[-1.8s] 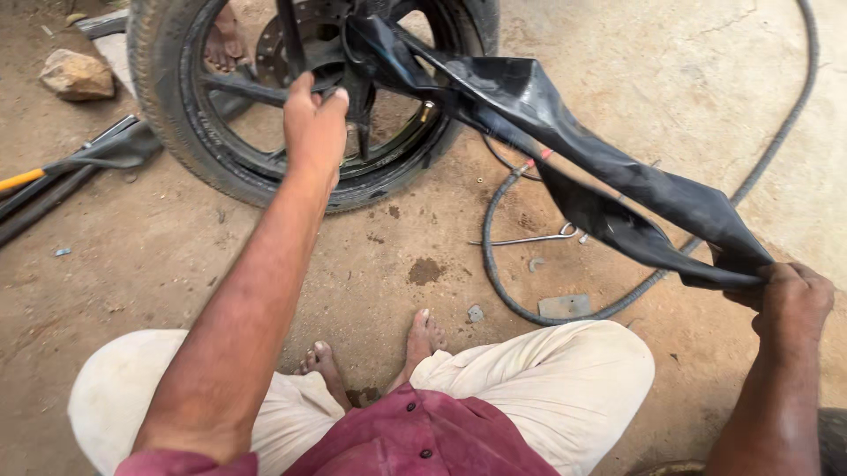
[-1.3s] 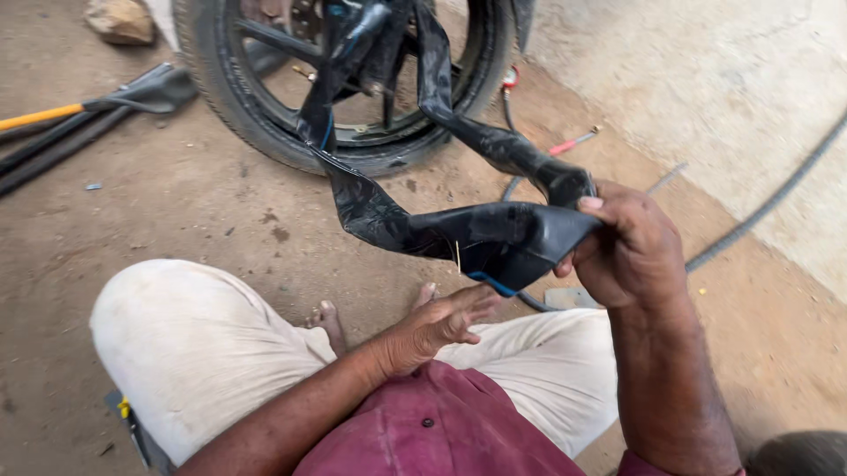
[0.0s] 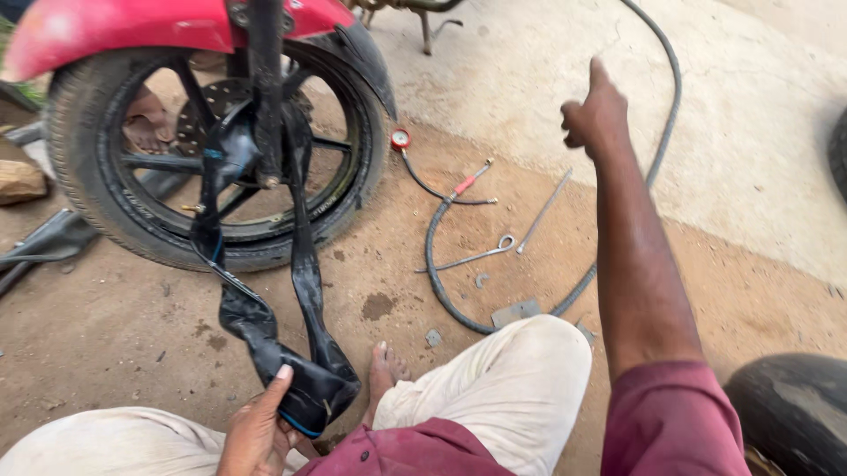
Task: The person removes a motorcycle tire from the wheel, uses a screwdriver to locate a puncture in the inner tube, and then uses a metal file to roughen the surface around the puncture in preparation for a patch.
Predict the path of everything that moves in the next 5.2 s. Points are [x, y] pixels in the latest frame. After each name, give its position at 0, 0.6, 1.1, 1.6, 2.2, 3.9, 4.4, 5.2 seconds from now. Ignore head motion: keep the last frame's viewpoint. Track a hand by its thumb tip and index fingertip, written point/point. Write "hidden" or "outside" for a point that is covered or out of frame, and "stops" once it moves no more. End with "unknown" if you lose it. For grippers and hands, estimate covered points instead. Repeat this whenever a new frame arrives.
black rubber inner tube: [271, 331] [267, 301] [294, 348] [283, 341] [278, 346] [299, 371] [237, 271] [153, 388]
thin wooden stick: [326, 409] [330, 309] [300, 355] [345, 353] [298, 354] [387, 364] [236, 235] [207, 370]
left hand: [287, 368]/[300, 379] [240, 301]/[271, 297] [276, 345]/[316, 380] [305, 352]/[322, 378] [258, 358]/[282, 345] [348, 371]/[363, 407] [68, 326]/[176, 293] outside
right hand: [572, 113]/[599, 64] [353, 295]/[341, 319] [331, 344]/[329, 326] [358, 348]/[345, 362] [347, 330]/[341, 327] [312, 131]/[328, 132] [382, 233]/[328, 249] [320, 317]/[272, 339]

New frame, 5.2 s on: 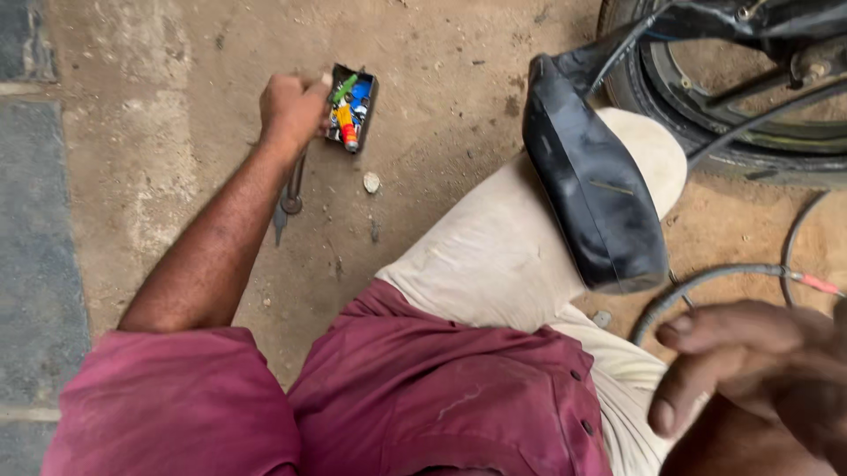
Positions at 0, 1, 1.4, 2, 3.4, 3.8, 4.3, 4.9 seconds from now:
black rubber inner tube: [582, 159] [582, 159] [582, 159] [582, 159] [723, 180] hidden hidden outside
flat metal file: [281, 216] [290, 147] [188, 60] [790, 422] outside [721, 349] hidden hidden
small black box of patch supplies: [349, 108] [349, 108] [349, 108] [349, 108] [349, 108] [349, 108] [349, 108] [473, 182]
yellow-handled scissors: hidden [295, 145] [276, 97] stops
thin wooden stick: [610, 188] [610, 188] [610, 188] hidden [755, 177] hidden hidden outside
left hand: [329, 79]/[330, 97] [291, 188]/[276, 181] [187, 95]/[173, 81] [678, 275]/[681, 244] [700, 109]/[689, 137] unknown
right hand: [832, 343]/[707, 258] [793, 317]/[790, 311] outside/[838, 323] outside [754, 261]/[764, 255] [671, 336]/[654, 296] [416, 139]/[424, 134] [366, 105]/[377, 97]

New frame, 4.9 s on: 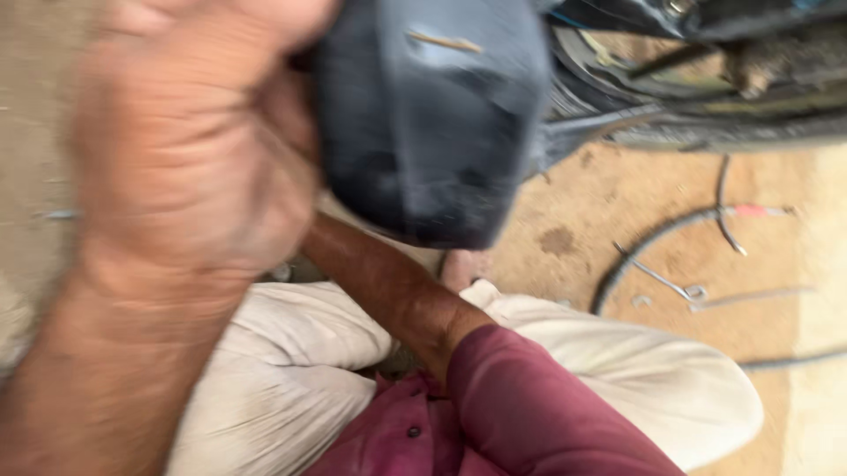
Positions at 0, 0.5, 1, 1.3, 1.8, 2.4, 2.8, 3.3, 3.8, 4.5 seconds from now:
black rubber inner tube: [437, 106] [414, 210] [553, 352] [819, 443] [701, 379] [676, 381] [689, 388] [663, 390] [678, 393] [658, 368]
flat metal file: hidden [528, 213] [628, 248] [748, 337] outside outside outside [651, 272] [740, 330] outside
small black box of patch supplies: [385, 227] [516, 264] [583, 281] [617, 334] stops
thin wooden stick: [443, 41] [526, 189] [628, 371] outside [744, 366] [744, 458] outside [633, 277] hidden hidden
left hand: [293, 19]/[289, 45] [396, 197]/[379, 147] [615, 475]/[625, 373] outside/[844, 451] [688, 410]/[700, 353] [677, 426]/[682, 386] [669, 426]/[681, 395] [648, 415]/[666, 388] [654, 426]/[670, 402] [661, 438]/[656, 430]
right hand: [227, 200]/[238, 178] [527, 251]/[532, 231] [617, 267]/[633, 252] [739, 346]/[726, 307] outside/[791, 442] [728, 461]/[802, 460] outside [623, 291]/[633, 284] [722, 339]/[712, 305] [771, 375]/outside

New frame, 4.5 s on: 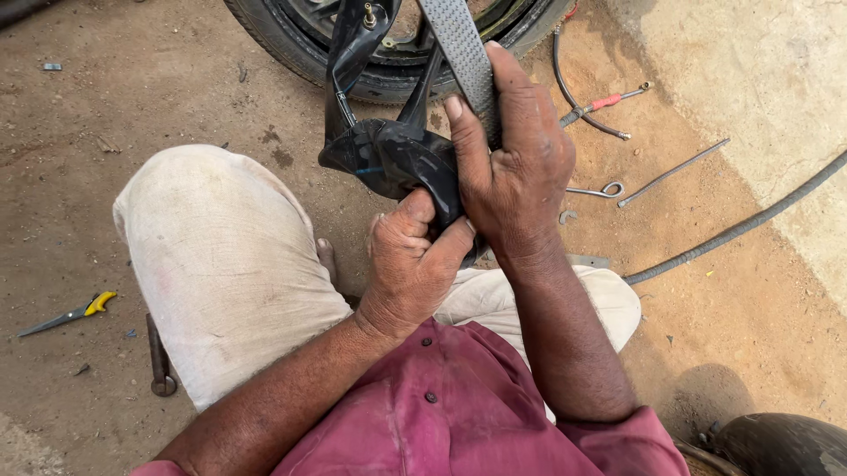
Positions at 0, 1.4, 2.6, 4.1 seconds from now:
black rubber inner tube: [397, 152] [403, 145] [420, 153] [418, 147]
flat metal file: [470, 66] [496, 239] [503, 249] [491, 201]
left hand: [471, 222]/[464, 218] [455, 196]/[453, 178] [458, 204]/[460, 184] [461, 196]/[461, 168]
right hand: [460, 113]/[499, 65] [513, 326]/[521, 267] [520, 323]/[526, 271] [509, 305]/[519, 247]

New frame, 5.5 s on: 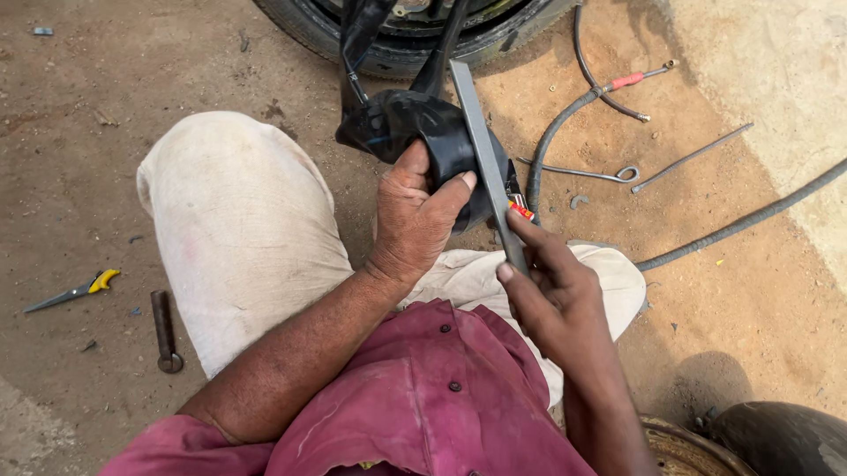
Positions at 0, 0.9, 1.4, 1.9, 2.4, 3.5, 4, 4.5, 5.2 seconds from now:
flat metal file: [488, 169] [485, 146] [509, 187] [516, 231] [504, 204] [525, 224] [511, 223] [490, 161] [512, 232]
left hand: [470, 178]/[468, 149] [468, 180]/[464, 154] [468, 176]/[460, 152] [469, 183]/[463, 168] [475, 189]/[465, 185] [474, 187]/[464, 179] [475, 191]/[464, 187] [480, 192]/[470, 186] [472, 191]/[458, 186]
right hand: [508, 283]/[516, 229] [514, 272]/[522, 218] [526, 292]/[532, 238] [528, 313]/[531, 255] [521, 303]/[527, 248] [534, 310]/[539, 254] [525, 303]/[530, 248] [515, 283]/[523, 229] [530, 312]/[535, 256]

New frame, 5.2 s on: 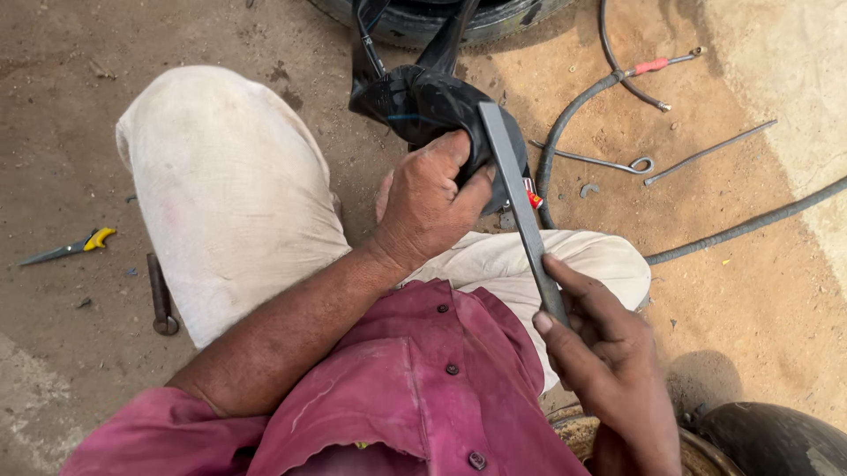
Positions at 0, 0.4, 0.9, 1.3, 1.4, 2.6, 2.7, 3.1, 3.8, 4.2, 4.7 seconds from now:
flat metal file: [521, 214] [531, 213] [518, 180] [529, 210] [503, 132] [507, 209] [498, 180] [514, 187] [530, 201] [535, 207] [513, 198]
left hand: [483, 168]/[468, 163] [483, 171]/[475, 157] [490, 181]/[490, 148] [486, 174]/[487, 140] [490, 171]/[493, 144] [464, 158]/[466, 125] [467, 162]/[468, 129] [476, 176]/[471, 153] [479, 168]/[473, 145] [475, 170]/[475, 147] [474, 173]/[472, 139]
right hand: [533, 298]/[543, 241] [544, 297]/[549, 239] [534, 287]/[544, 231] [538, 304]/[543, 246] [525, 267]/[537, 214] [527, 304]/[535, 252] [517, 287]/[526, 231] [538, 296]/[544, 241] [548, 306]/[553, 248] [546, 301]/[549, 245] [535, 303]/[539, 246]

